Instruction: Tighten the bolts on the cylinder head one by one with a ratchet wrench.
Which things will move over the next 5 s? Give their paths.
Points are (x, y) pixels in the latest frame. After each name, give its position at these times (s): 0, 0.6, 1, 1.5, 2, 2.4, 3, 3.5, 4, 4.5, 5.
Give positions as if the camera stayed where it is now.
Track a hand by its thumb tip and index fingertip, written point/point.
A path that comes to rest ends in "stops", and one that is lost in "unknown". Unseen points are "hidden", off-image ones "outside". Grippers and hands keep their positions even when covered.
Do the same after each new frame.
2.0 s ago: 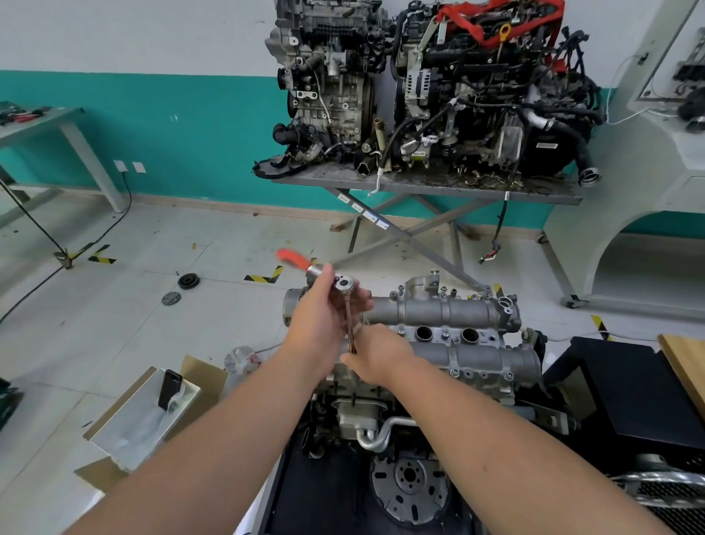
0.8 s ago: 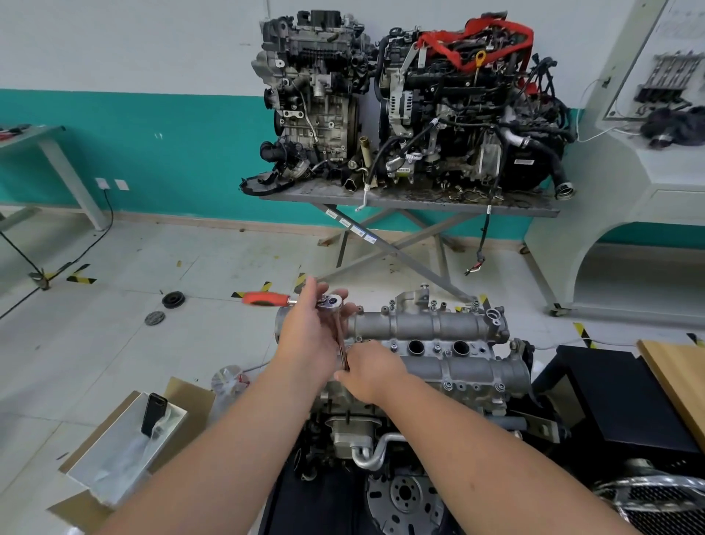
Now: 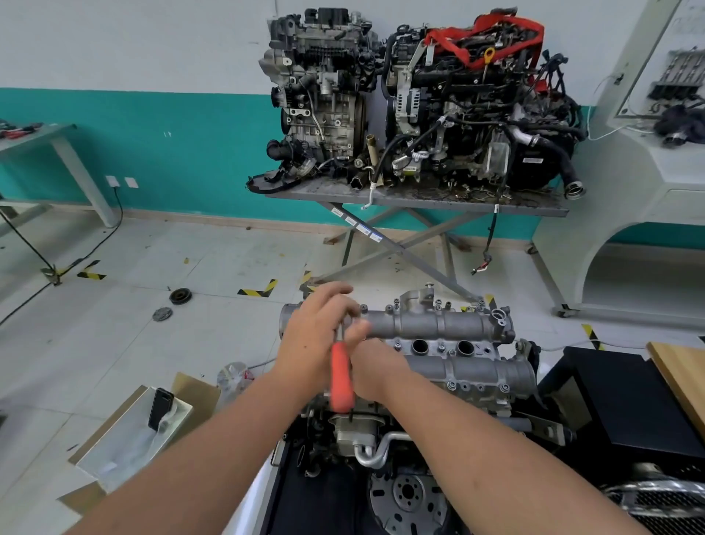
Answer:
red-handled ratchet wrench with extension bar: (339, 351) (332, 281) (369, 349) (321, 282) (396, 320) (325, 342) (340, 277) (374, 337) (322, 283) (390, 309) (313, 341)
left hand: (367, 318)/(363, 318) (347, 293)/(350, 305) (380, 324)/(356, 323) (341, 285)/(347, 293) (379, 315)/(361, 312) (346, 301)/(362, 291) (353, 284)/(352, 301) (369, 322)/(358, 313) (343, 281)/(348, 292) (371, 305)/(351, 314) (332, 284)/(357, 283)
right hand: (341, 359)/(344, 358) (340, 370)/(357, 375) (341, 364)/(345, 358) (340, 369)/(354, 372) (340, 367)/(352, 367) (345, 360)/(351, 358) (339, 368)/(352, 367) (341, 361)/(348, 355) (340, 368)/(353, 371) stops

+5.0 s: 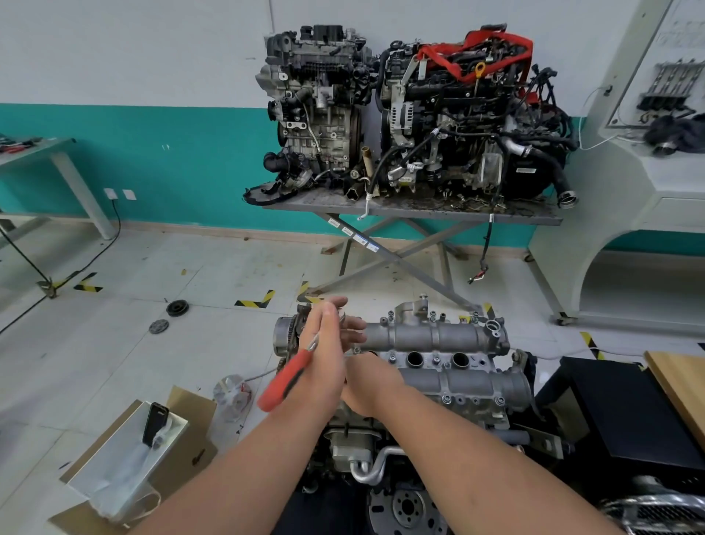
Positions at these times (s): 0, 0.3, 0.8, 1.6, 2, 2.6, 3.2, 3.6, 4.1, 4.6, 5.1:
red-handled ratchet wrench with extension bar: (305, 355) (298, 304) (352, 297) (361, 259) (379, 270) (442, 255) (498, 206) (485, 215) (474, 221) (505, 220) (531, 240)
left hand: (323, 299)/(348, 297) (323, 288)/(340, 312) (363, 312)/(348, 322) (371, 257)/(363, 282) (387, 285)/(395, 291) (450, 271)/(460, 274) (524, 214)/(532, 215) (506, 226)/(514, 225) (495, 229)/(503, 230) (502, 229)/(511, 243) (481, 236)/(492, 249)
right hand: (341, 380)/(347, 381) (335, 381)/(352, 389) (334, 386)/(338, 389) (361, 360)/(368, 360) (378, 353)/(382, 366) (441, 337)/(443, 341) (485, 281)/(488, 293) (483, 287)/(491, 294) (478, 292)/(486, 300) (499, 237)/(493, 244) (500, 227)/(491, 217)

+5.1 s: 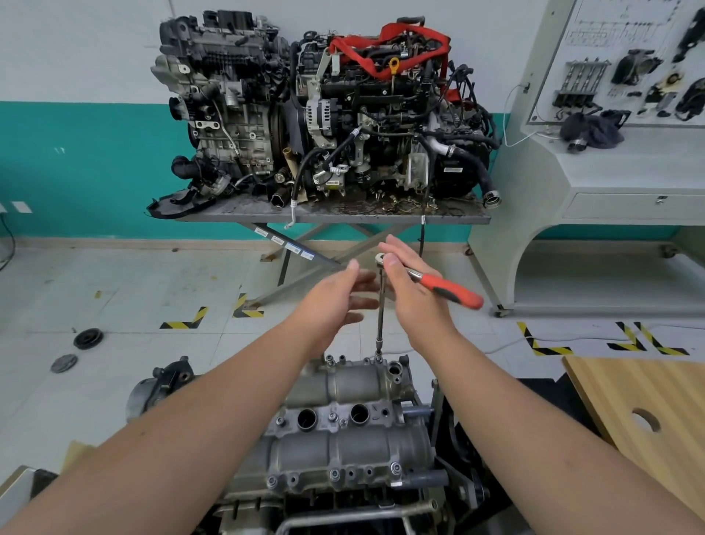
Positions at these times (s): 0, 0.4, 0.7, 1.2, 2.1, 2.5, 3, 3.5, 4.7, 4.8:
red-handled ratchet wrench with extension bar: (419, 277) (340, 266) (384, 257) (347, 303) (363, 310) (342, 260) (406, 291) (329, 275) (331, 291) (330, 287)
left hand: (366, 272)/(382, 285) (369, 376)/(381, 352) (381, 387)/(391, 350) (379, 373)/(385, 361) (372, 356)/(375, 354) (330, 283)/(350, 306) (320, 280)/(336, 321) (366, 332)/(364, 326) (382, 343)/(385, 347) (387, 342)/(380, 352)
right hand: (384, 262)/(373, 250) (356, 263)/(362, 256) (365, 270)/(363, 272) (362, 284)/(349, 269) (362, 282)/(341, 268) (358, 261)/(365, 267) (362, 265)/(354, 253) (336, 273)/(354, 250) (340, 288)/(338, 253) (343, 273)/(345, 255)

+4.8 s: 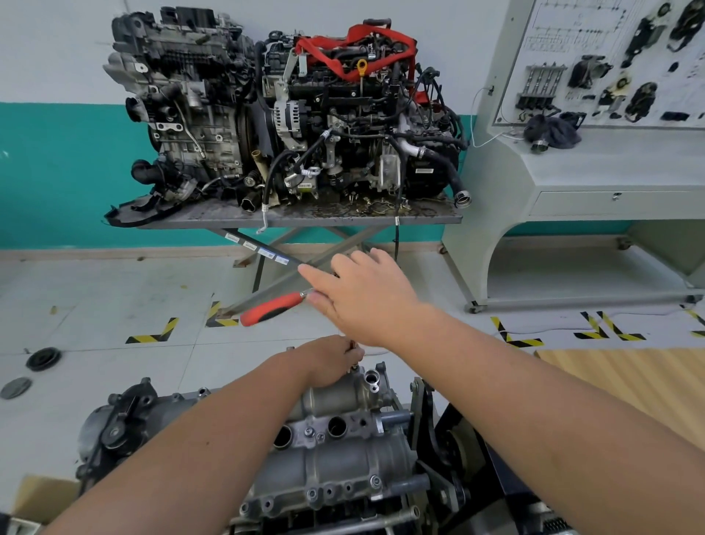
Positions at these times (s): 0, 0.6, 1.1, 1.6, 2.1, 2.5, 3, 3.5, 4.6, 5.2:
red-handled ratchet wrench with extension bar: (301, 297) (382, 292) (311, 300) (333, 262) (358, 317) (301, 292) (377, 263) (339, 315) (380, 299) (322, 267)
left hand: (362, 350)/(356, 360) (355, 348)/(345, 363) (364, 348)/(362, 345) (374, 334)/(364, 356) (351, 349)/(353, 350) (355, 345)/(354, 357) (362, 348)/(345, 363) (354, 336)/(355, 333) (355, 348)/(349, 354) (363, 349)/(351, 363)
right hand: (313, 283)/(314, 263) (344, 271)/(332, 264) (312, 301)/(312, 258) (334, 276)/(340, 286) (337, 281)/(329, 267) (310, 285)/(325, 269) (340, 269)/(346, 268) (345, 295)/(331, 278) (342, 273)/(335, 257) (329, 267)/(335, 285)

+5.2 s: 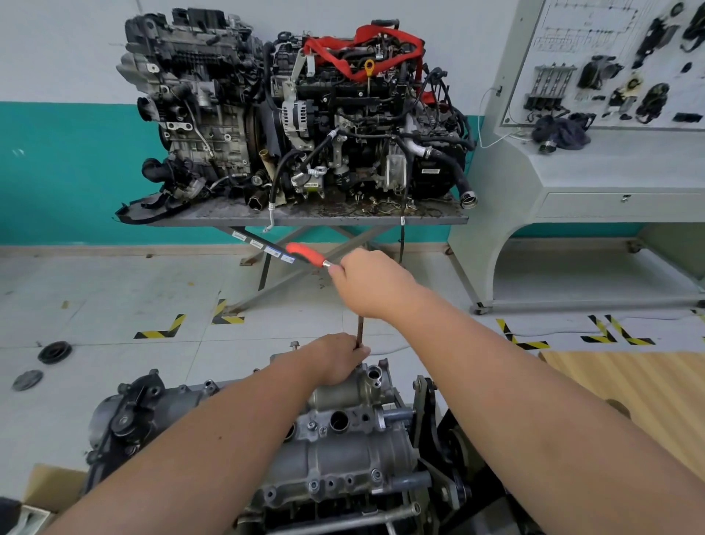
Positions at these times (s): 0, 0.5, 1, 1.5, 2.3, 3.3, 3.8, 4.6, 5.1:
red-handled ratchet wrench with extension bar: (326, 264) (388, 282) (309, 305) (354, 258) (312, 301) (371, 314) (310, 287) (385, 293) (310, 292)
left hand: (366, 345)/(354, 359) (356, 349)/(347, 363) (361, 345)/(360, 347) (369, 337)/(350, 361) (359, 337)/(361, 346) (349, 335)/(343, 341) (371, 339)/(356, 356) (356, 346)/(348, 361) (360, 345)/(349, 359)
right hand: (333, 263)/(339, 281) (355, 260)/(355, 248) (317, 297)/(312, 264) (340, 271)/(338, 272) (313, 303)/(314, 261) (346, 282)/(338, 259) (318, 278)/(334, 279) (352, 276)/(357, 251) (309, 290)/(323, 272)

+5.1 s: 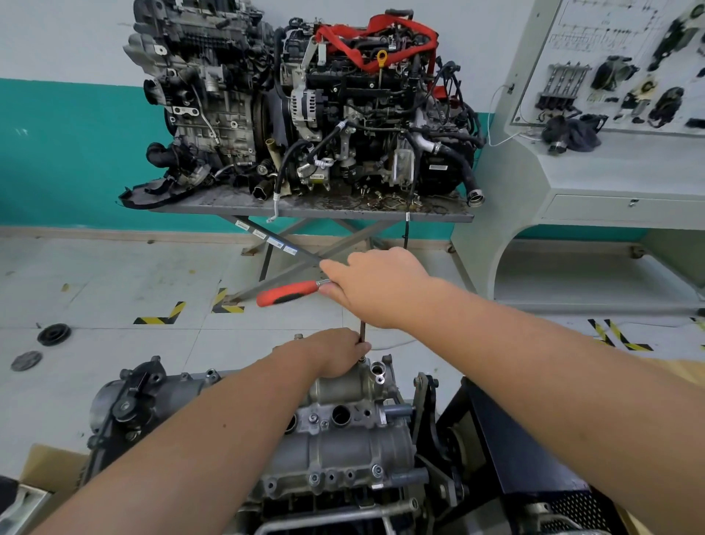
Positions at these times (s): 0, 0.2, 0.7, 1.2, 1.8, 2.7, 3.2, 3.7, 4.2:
red-handled ratchet wrench with extension bar: (317, 285) (325, 262) (406, 276) (363, 313) (316, 274) (399, 281) (324, 307) (315, 298) (353, 248)
left hand: (365, 340)/(353, 354) (368, 342)/(354, 357) (370, 341)/(354, 355) (362, 345)/(359, 338) (372, 338)/(357, 362) (367, 341)/(353, 358) (361, 346)/(348, 329) (366, 342)/(353, 357) (372, 340)/(357, 362)
right hand: (317, 282)/(332, 265) (326, 262)/(346, 287) (373, 255)/(369, 251) (367, 291)/(346, 278) (334, 275)/(349, 281) (354, 286)/(363, 276) (334, 298)/(328, 261) (324, 289)/(326, 275) (347, 254)/(341, 260)

